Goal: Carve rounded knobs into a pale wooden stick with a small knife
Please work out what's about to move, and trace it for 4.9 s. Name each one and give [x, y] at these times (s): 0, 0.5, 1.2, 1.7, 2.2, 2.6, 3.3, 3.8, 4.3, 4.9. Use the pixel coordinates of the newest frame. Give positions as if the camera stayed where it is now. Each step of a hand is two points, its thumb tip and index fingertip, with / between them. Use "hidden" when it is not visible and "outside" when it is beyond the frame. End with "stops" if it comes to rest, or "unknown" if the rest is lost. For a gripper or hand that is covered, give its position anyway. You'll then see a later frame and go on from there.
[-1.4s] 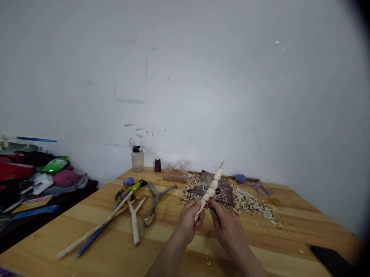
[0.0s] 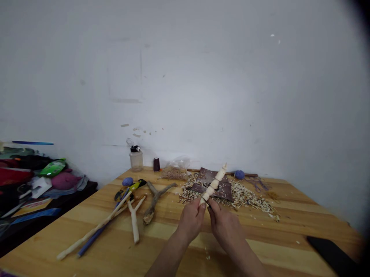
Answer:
blue and black utility knife: [212, 212] [216, 211] [215, 211] [213, 212] [215, 212] [219, 205] [214, 211] [223, 217] [220, 203] [216, 211]
left hand: [206, 204]/[206, 209] [208, 205]/[205, 207] [202, 201]/[205, 208] [203, 202]/[205, 209] [202, 208]/[203, 207] [205, 202]/[205, 206] [204, 202]/[203, 206] [204, 205]/[205, 209] [199, 198]/[203, 205] [203, 200]/[203, 202]
right hand: [212, 210]/[207, 202] [212, 207]/[207, 201] [212, 210]/[207, 203] [212, 209]/[208, 203] [212, 209]/[208, 202] [214, 205]/[210, 199] [213, 210]/[207, 203] [218, 213]/[208, 204] [214, 205]/[211, 195] [215, 209]/[210, 201]

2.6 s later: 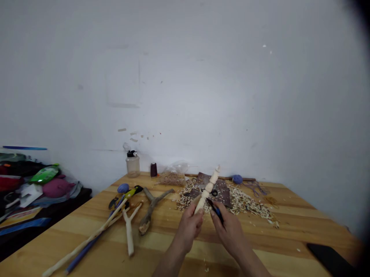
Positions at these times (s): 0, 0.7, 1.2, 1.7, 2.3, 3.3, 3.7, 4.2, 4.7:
blue and black utility knife: [218, 212] [212, 219] [222, 225] [218, 211] [215, 219] [221, 223] [219, 225] [214, 215] [213, 219]
left hand: [203, 209]/[203, 213] [202, 209]/[201, 214] [202, 213]/[203, 217] [197, 205]/[201, 212] [201, 208]/[201, 209] [200, 208]/[202, 212] [199, 212]/[201, 210] [198, 205]/[200, 213] [197, 206]/[200, 214]
right hand: [212, 213]/[209, 206] [212, 218]/[206, 211] [217, 221]/[206, 211] [212, 212]/[209, 202] [213, 217]/[208, 208] [213, 219]/[206, 210] [214, 220]/[206, 213] [209, 214]/[205, 211] [210, 218]/[205, 213]

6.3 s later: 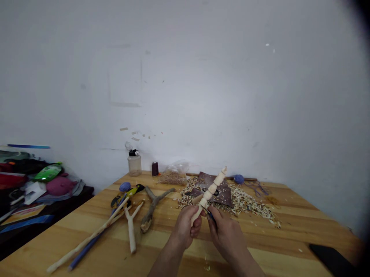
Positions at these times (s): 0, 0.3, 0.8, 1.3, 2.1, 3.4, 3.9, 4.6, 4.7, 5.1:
pale forked stick with carved knobs: [208, 195] [208, 195] [207, 195] [209, 196] [209, 193] [210, 199] [213, 196] [215, 199] stops
blue and black utility knife: [213, 219] [212, 219] [211, 218] [215, 217] [216, 217] [214, 219] [222, 221] [224, 227] [224, 228] [224, 225]
left hand: [198, 206]/[203, 214] [199, 206]/[203, 215] [200, 208]/[203, 218] [202, 214]/[202, 213] [202, 205]/[204, 211] [203, 215]/[203, 215] [208, 213]/[210, 215] [214, 222]/[215, 224] [213, 226]/[215, 223] [211, 219]/[211, 219]
right hand: [211, 218]/[206, 212] [211, 217]/[207, 213] [209, 216]/[207, 214] [210, 216]/[205, 213] [211, 215]/[206, 212] [211, 215]/[207, 213] [209, 211]/[211, 215] [211, 213]/[215, 218] stops

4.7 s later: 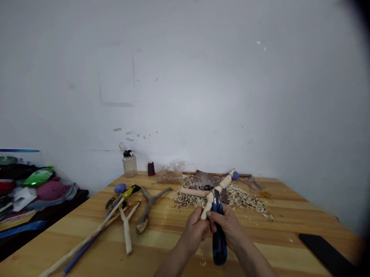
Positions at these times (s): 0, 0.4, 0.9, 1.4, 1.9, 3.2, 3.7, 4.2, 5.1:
pale forked stick with carved knobs: [211, 197] [211, 197] [206, 195] [206, 195] [205, 195] [197, 188] [202, 192] stops
blue and black utility knife: [219, 225] [219, 221] [210, 213] [209, 213] [209, 213] [215, 209] [214, 215] [217, 218] [208, 218]
left hand: [209, 222]/[210, 219] [206, 217]/[206, 216] [198, 210]/[201, 213] [202, 209]/[202, 216] [202, 213]/[202, 216] [199, 206]/[198, 207] [202, 208]/[200, 212] stops
right hand: [207, 212]/[211, 217] [208, 213]/[210, 214] [207, 214]/[203, 210] [207, 212]/[205, 214] [209, 213]/[203, 209] [210, 209]/[206, 200] [214, 213]/[206, 206] [213, 214]/[206, 209] [207, 214]/[203, 210]

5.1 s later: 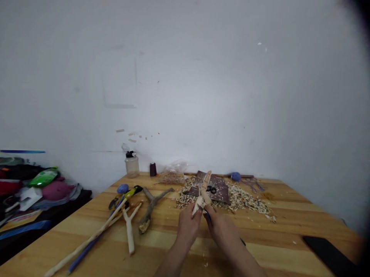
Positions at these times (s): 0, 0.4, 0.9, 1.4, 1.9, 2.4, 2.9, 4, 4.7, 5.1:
blue and black utility knife: [210, 219] [215, 212] [212, 213] [212, 215] [212, 215] [211, 215] [211, 215] [214, 212] [215, 216] [218, 219]
right hand: [208, 215]/[205, 211] [211, 211]/[210, 212] [208, 213]/[206, 214] [208, 214]/[206, 216] [208, 214]/[202, 209] [208, 215]/[201, 205] [209, 214]/[202, 204] [210, 211]/[204, 204] [213, 214]/[206, 207] [216, 216]/[207, 211]

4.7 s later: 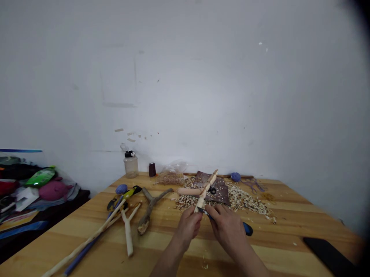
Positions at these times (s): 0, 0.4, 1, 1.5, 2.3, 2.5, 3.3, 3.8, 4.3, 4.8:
left hand: [203, 214]/[200, 216] [203, 214]/[200, 217] [199, 207]/[201, 217] [202, 210]/[201, 215] [203, 212]/[201, 215] [204, 212]/[201, 218] [199, 207]/[197, 213] [200, 205]/[203, 212] [200, 207]/[202, 215] [204, 215]/[205, 216]

